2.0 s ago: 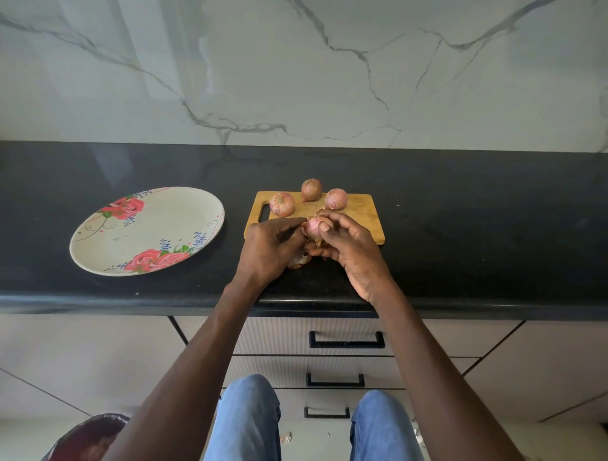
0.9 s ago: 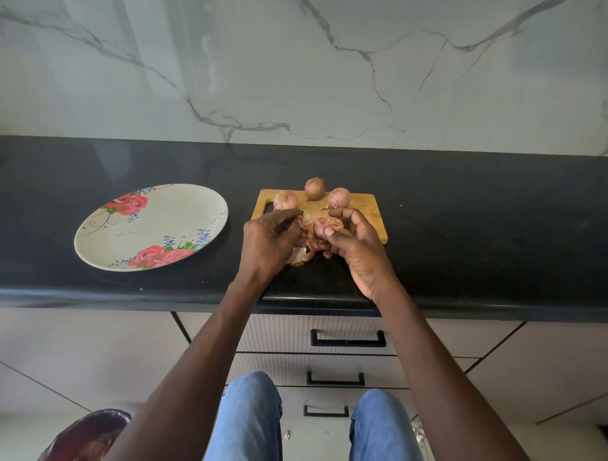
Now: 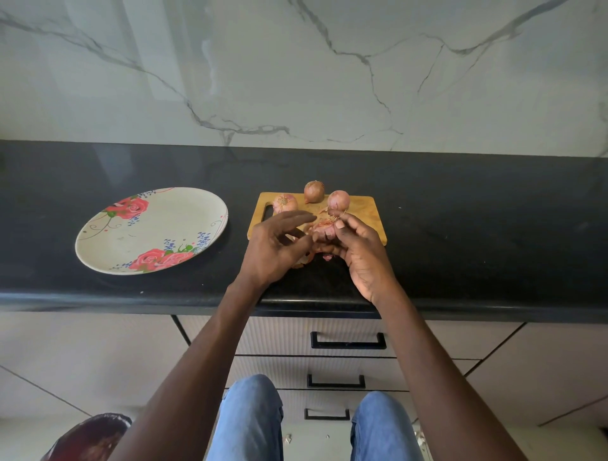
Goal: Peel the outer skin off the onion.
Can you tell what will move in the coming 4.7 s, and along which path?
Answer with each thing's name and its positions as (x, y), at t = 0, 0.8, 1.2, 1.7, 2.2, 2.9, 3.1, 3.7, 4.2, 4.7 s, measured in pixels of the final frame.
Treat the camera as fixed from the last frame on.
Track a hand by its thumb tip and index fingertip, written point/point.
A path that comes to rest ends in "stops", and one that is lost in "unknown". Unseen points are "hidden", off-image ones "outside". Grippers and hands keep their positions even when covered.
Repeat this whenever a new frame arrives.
left hand: (311, 233)/(313, 214) (318, 233)/(315, 219) (306, 231)/(309, 223) (309, 234)/(308, 230) (301, 222)/(301, 224) (308, 233)/(312, 227) (308, 235)/(310, 230) (299, 230)/(306, 218) (308, 232)/(309, 224) (302, 229)/(303, 223)
right hand: (335, 222)/(326, 212) (328, 226)/(324, 212) (323, 231)/(322, 212) (325, 230)/(322, 213) stops

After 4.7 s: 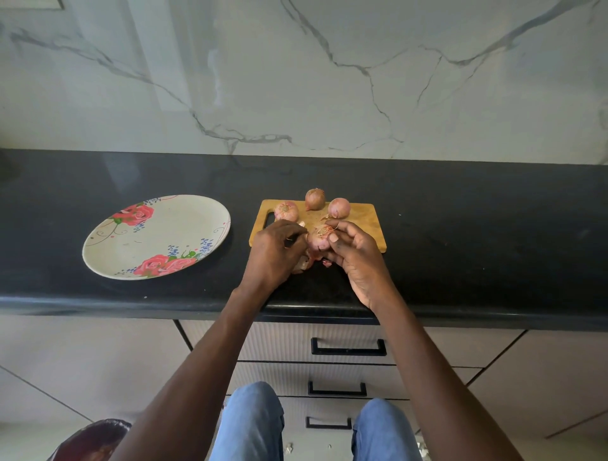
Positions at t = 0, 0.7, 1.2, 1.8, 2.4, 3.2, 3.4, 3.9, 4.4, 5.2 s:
left hand: (302, 236)/(304, 230) (311, 235)/(312, 224) (312, 240)/(314, 230) (305, 235)/(309, 232) (309, 240)/(312, 234) (291, 230)/(299, 216) (301, 234)/(309, 213) (313, 241)/(313, 236) (294, 235)/(303, 220) (308, 241)/(313, 231)

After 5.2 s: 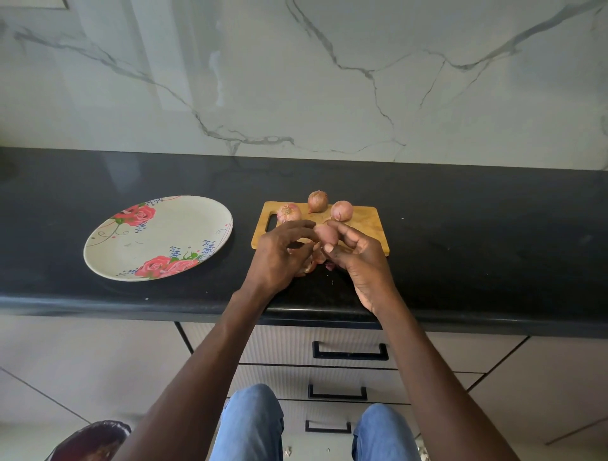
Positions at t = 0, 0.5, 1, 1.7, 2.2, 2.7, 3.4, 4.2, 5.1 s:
left hand: (311, 243)/(316, 234) (308, 243)/(314, 232) (309, 241)/(312, 233) (308, 237)/(310, 235) (302, 236)/(309, 235) (304, 239)/(309, 240) (308, 239)/(311, 238) (298, 238)/(303, 241) (312, 239)/(311, 225)

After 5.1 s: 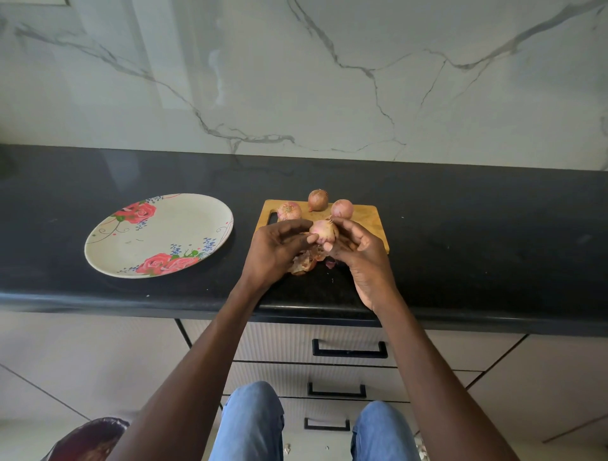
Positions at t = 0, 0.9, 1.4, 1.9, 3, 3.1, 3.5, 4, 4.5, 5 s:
left hand: (312, 237)/(312, 224) (309, 232)/(310, 224) (306, 232)/(308, 228) (304, 235)/(306, 233) (308, 237)/(308, 237) (308, 238)/(308, 236) (299, 230)/(301, 224) (308, 237)/(311, 228) (308, 236)/(310, 233) (309, 239)/(311, 236)

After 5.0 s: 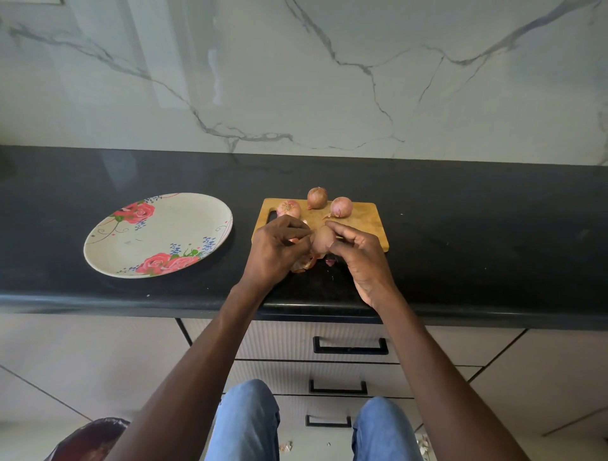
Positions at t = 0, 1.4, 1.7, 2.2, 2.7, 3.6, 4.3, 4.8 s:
left hand: (309, 237)/(312, 233) (313, 239)/(313, 234) (307, 235)/(310, 233) (298, 230)/(302, 228) (307, 229)/(308, 212) (297, 237)/(306, 222) (310, 235)/(309, 221) (314, 236)/(315, 221)

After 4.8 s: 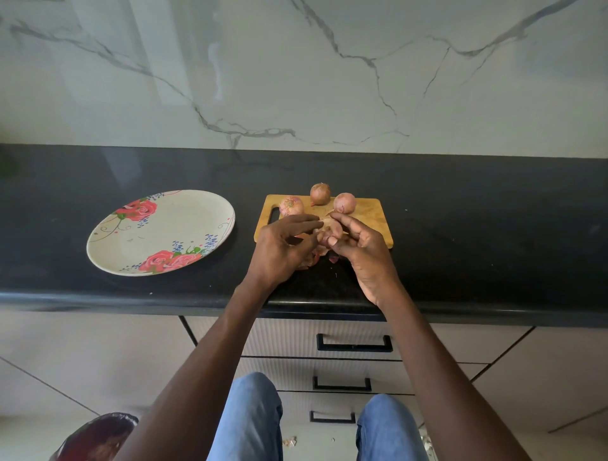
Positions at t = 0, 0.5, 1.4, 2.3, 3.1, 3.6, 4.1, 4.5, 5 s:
left hand: (316, 233)/(318, 218) (318, 233)/(315, 237) (318, 233)/(321, 219) (309, 231)/(312, 219) (314, 236)/(314, 224) (309, 232)/(312, 221) stops

